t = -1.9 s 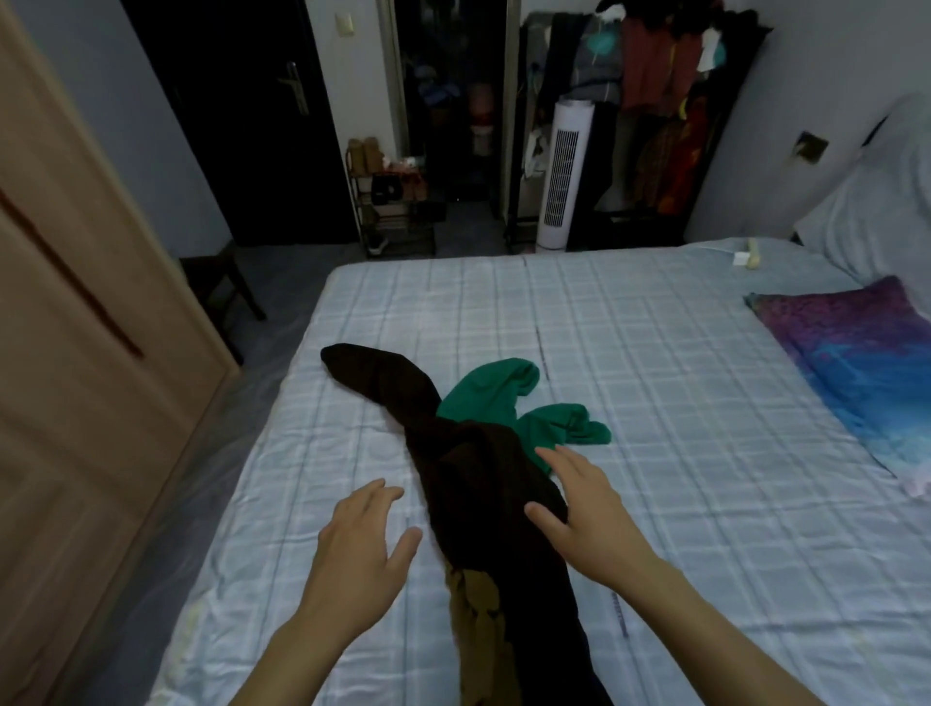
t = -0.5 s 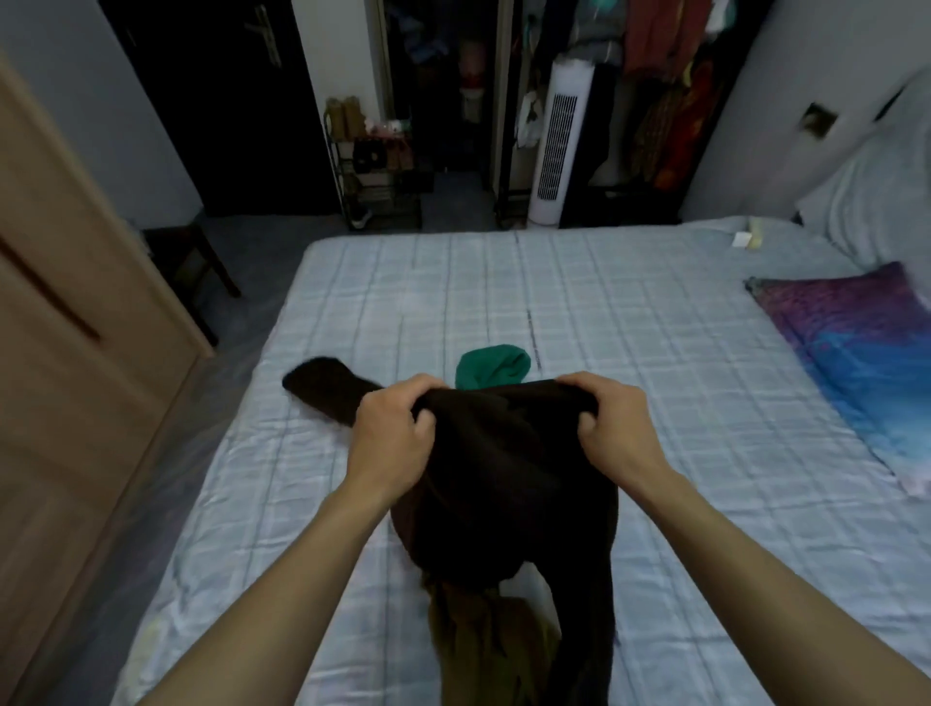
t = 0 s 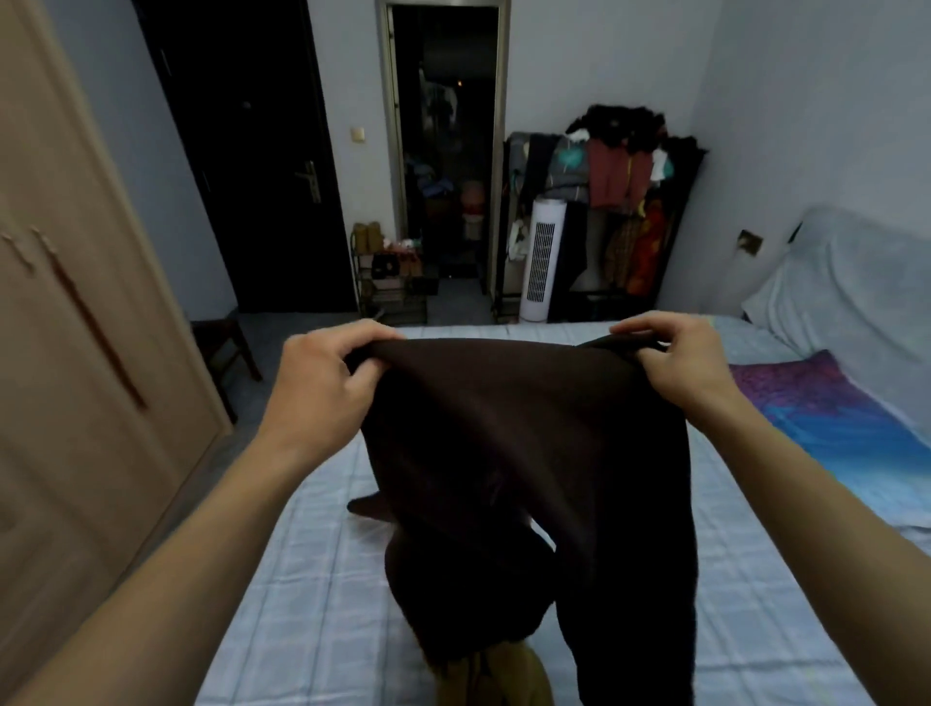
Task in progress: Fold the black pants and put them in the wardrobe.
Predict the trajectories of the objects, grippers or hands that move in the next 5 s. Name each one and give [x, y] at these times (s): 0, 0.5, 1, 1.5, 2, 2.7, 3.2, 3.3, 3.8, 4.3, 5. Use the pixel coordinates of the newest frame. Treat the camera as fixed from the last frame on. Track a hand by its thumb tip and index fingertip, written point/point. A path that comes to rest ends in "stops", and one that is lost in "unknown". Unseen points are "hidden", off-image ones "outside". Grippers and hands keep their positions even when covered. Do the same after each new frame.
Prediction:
black pants: [531, 488] [458, 594] [471, 586] [562, 607] [568, 555] [531, 662] [517, 702] [513, 698] [528, 665] outside outside
left hand: [379, 358]/[410, 343] [428, 408]/[431, 396] [446, 395]/[439, 366] [541, 503]/[530, 461] [586, 635]/[560, 479] [492, 525]/[520, 473] [516, 536]/[518, 494] [515, 555]/[517, 507] [411, 620]/[426, 588] [341, 582]/[383, 588] outside
right hand: [642, 352]/[612, 330] [534, 464]/[539, 429] [494, 526]/[499, 483] [572, 423]/[574, 426] [610, 391]/[614, 380] [508, 574]/[517, 461] [539, 532]/[529, 499] [547, 524]/[534, 499] [669, 578]/[631, 514] [717, 704]/[659, 649] outside

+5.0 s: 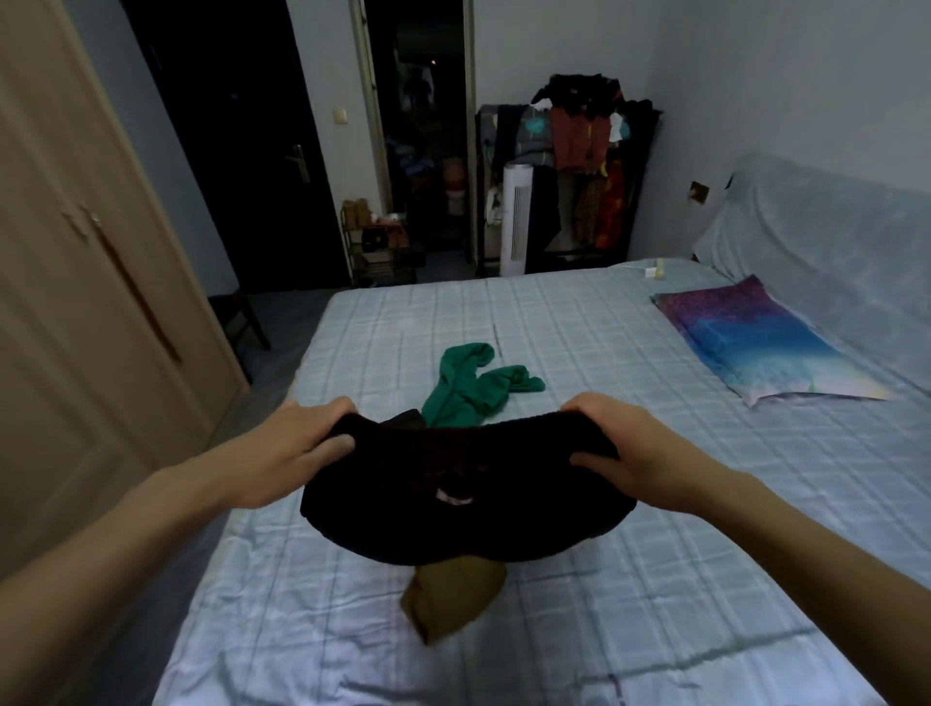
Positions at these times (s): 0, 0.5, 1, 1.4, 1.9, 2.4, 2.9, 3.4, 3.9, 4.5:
black pants: [465, 492] [396, 472] outside outside [267, 310] [377, 354] [397, 415] [396, 412] [398, 415] [405, 416]
left hand: [364, 444]/[358, 443] [213, 357]/[209, 339] outside outside [109, 129]/[98, 110] [322, 279]/[320, 268] [364, 390]/[359, 382] [376, 377]/[377, 366] [374, 367]/[375, 364] [387, 382]/[383, 369]
right hand: [569, 458]/[555, 420] [536, 333]/[535, 297] [353, 14]/outside outside [386, 129]/[378, 95] [428, 268]/[424, 255] [424, 385]/[428, 372] [414, 379]/[415, 367] [422, 371]/[420, 362] [419, 378]/[425, 364]

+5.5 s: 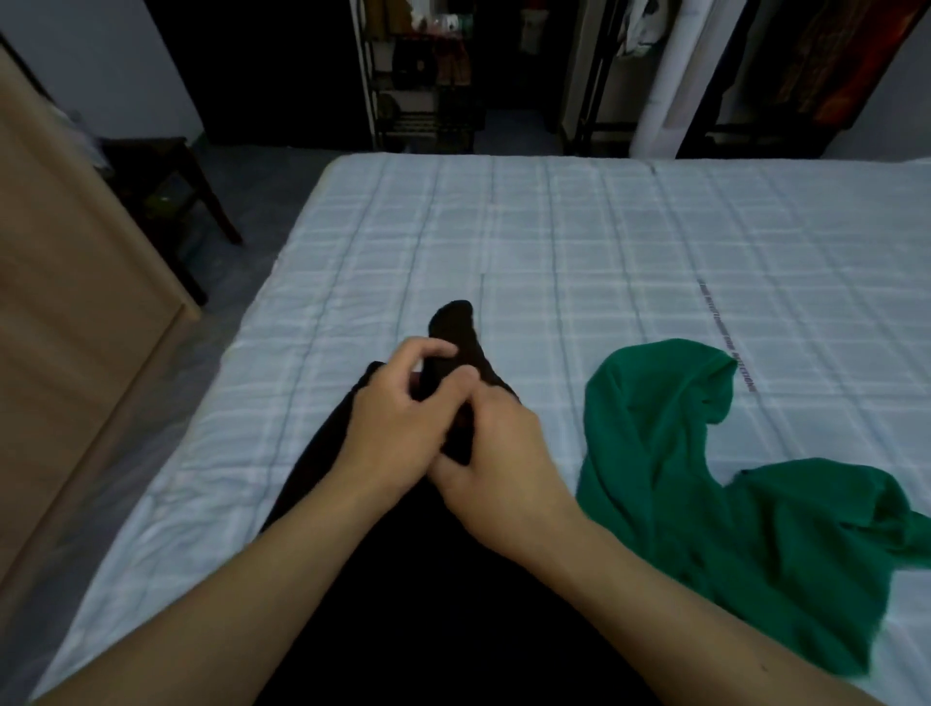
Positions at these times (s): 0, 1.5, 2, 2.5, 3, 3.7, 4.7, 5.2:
black pants: [436, 568] outside outside outside outside outside hidden hidden
left hand: [476, 367]/[465, 347] outside outside unknown
right hand: [420, 445]/[427, 396] outside unknown

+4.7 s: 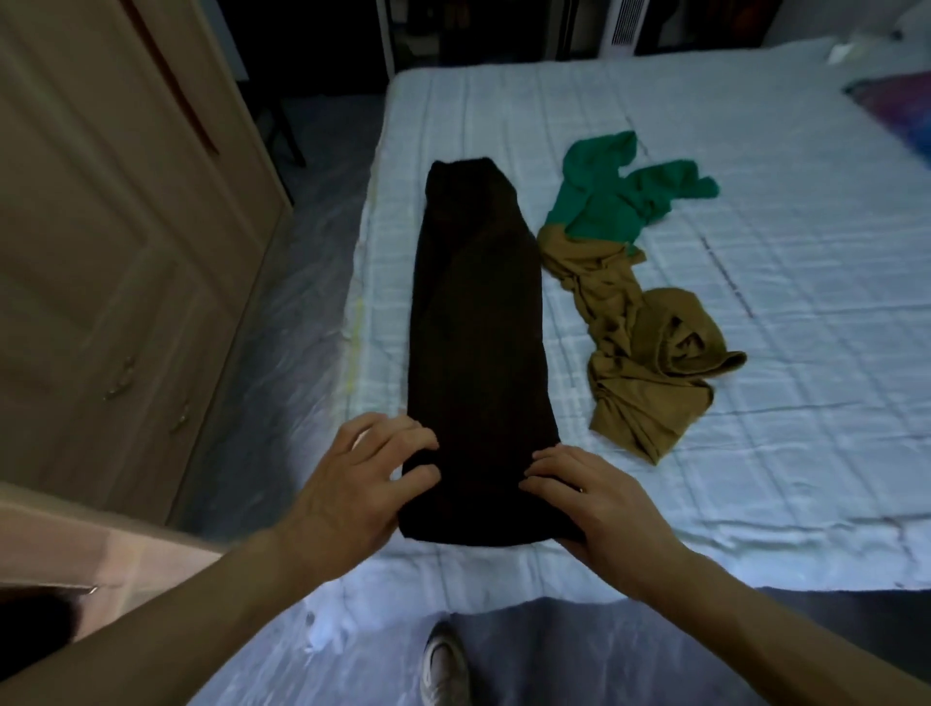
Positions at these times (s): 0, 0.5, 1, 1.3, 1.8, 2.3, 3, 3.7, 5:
black pants: [477, 357] [525, 445] [477, 312] [461, 298] [472, 312] [482, 347] [474, 355] [473, 346] [471, 315]
left hand: [411, 481]/[434, 467] [433, 703]/[465, 677] [423, 429]/[434, 383] [426, 340]/[420, 319] [423, 316]/[460, 286] [445, 354]/[457, 316] [382, 322]/[403, 317] [440, 285]/[450, 309] [439, 206]/[428, 198]
right hand: [538, 516]/[523, 486] outside/[646, 703] [595, 398]/[577, 354] [541, 323]/[523, 294] [529, 314]/[512, 284] [539, 341]/[515, 312] [525, 341]/[502, 313] [512, 319]/[494, 296] [472, 206]/[478, 186]

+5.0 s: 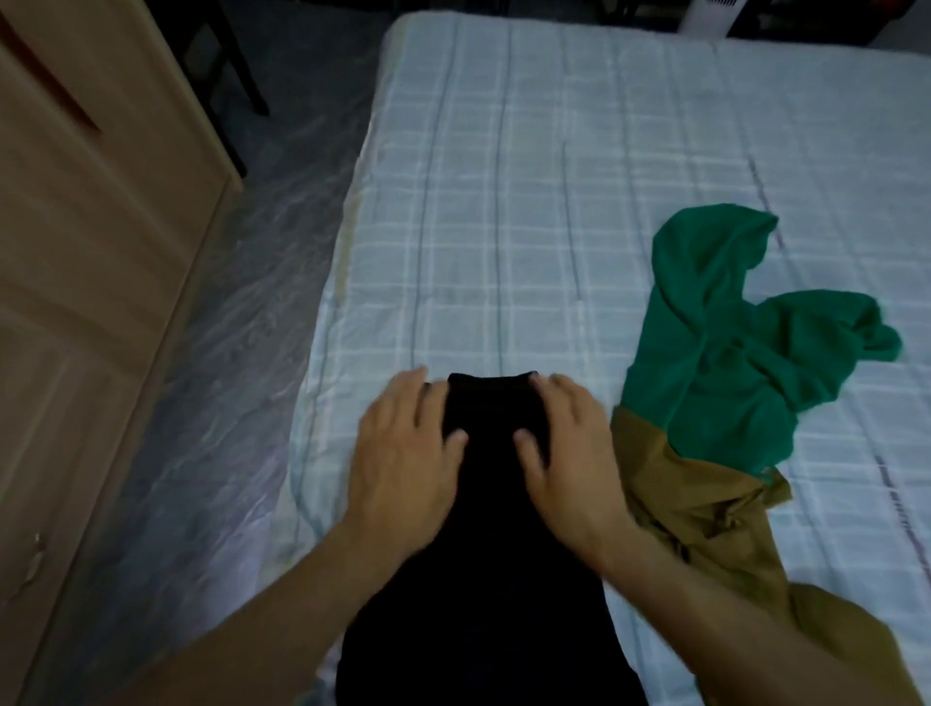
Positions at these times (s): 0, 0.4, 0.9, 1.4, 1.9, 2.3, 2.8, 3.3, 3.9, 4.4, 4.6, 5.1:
black pants: [487, 568] [482, 589] [482, 589] [482, 589] [488, 581] [491, 640] outside [500, 694] [502, 638] [507, 638] [498, 623] [498, 623]
left hand: [454, 429]/[433, 387] [470, 484]/[470, 426] [463, 691]/[453, 600] outside outside outside outside outside outside/[474, 619] [475, 687]/[486, 594] [461, 636]/[471, 555] [473, 597]/[481, 520]
right hand: [521, 430]/[538, 378] [471, 477]/[489, 423] outside/[497, 648] outside outside outside outside outside [547, 579]/[559, 522] [570, 553]/[584, 524] [557, 550]/[559, 502] [527, 583]/[527, 519]

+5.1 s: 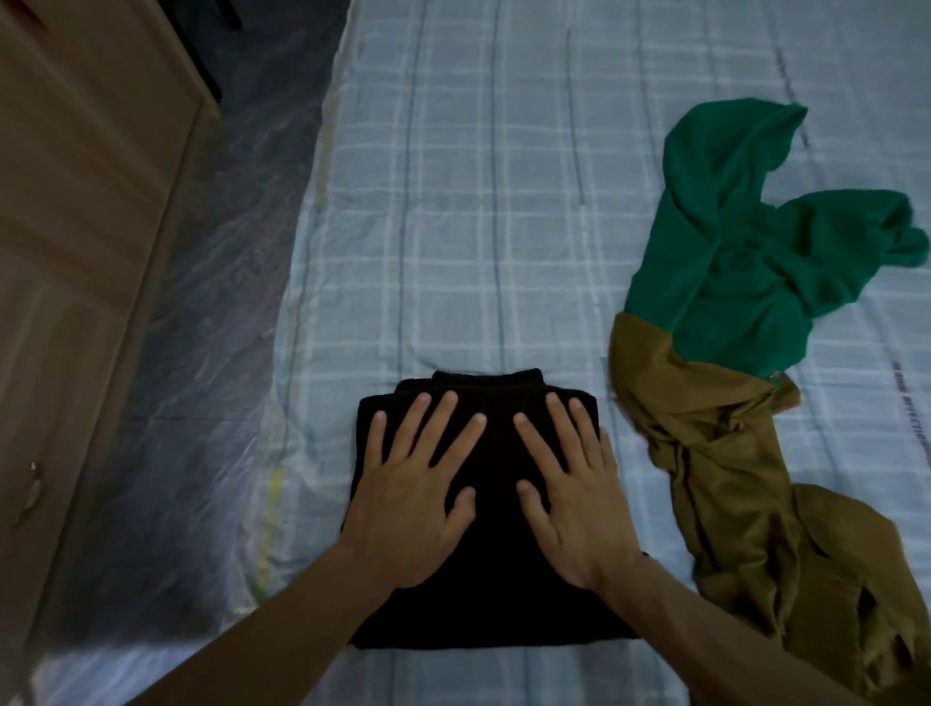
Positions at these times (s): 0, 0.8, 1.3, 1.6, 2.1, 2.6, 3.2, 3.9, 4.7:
black pants: [492, 517] [492, 517] [490, 506] [450, 512] hidden hidden hidden hidden outside
left hand: [467, 492]/[475, 418] outside/[445, 557] [377, 671]/[430, 541] outside/[322, 600] unknown
right hand: [523, 478]/[523, 415] outside/[530, 565] [548, 640]/[521, 532] outside/[507, 561] unknown

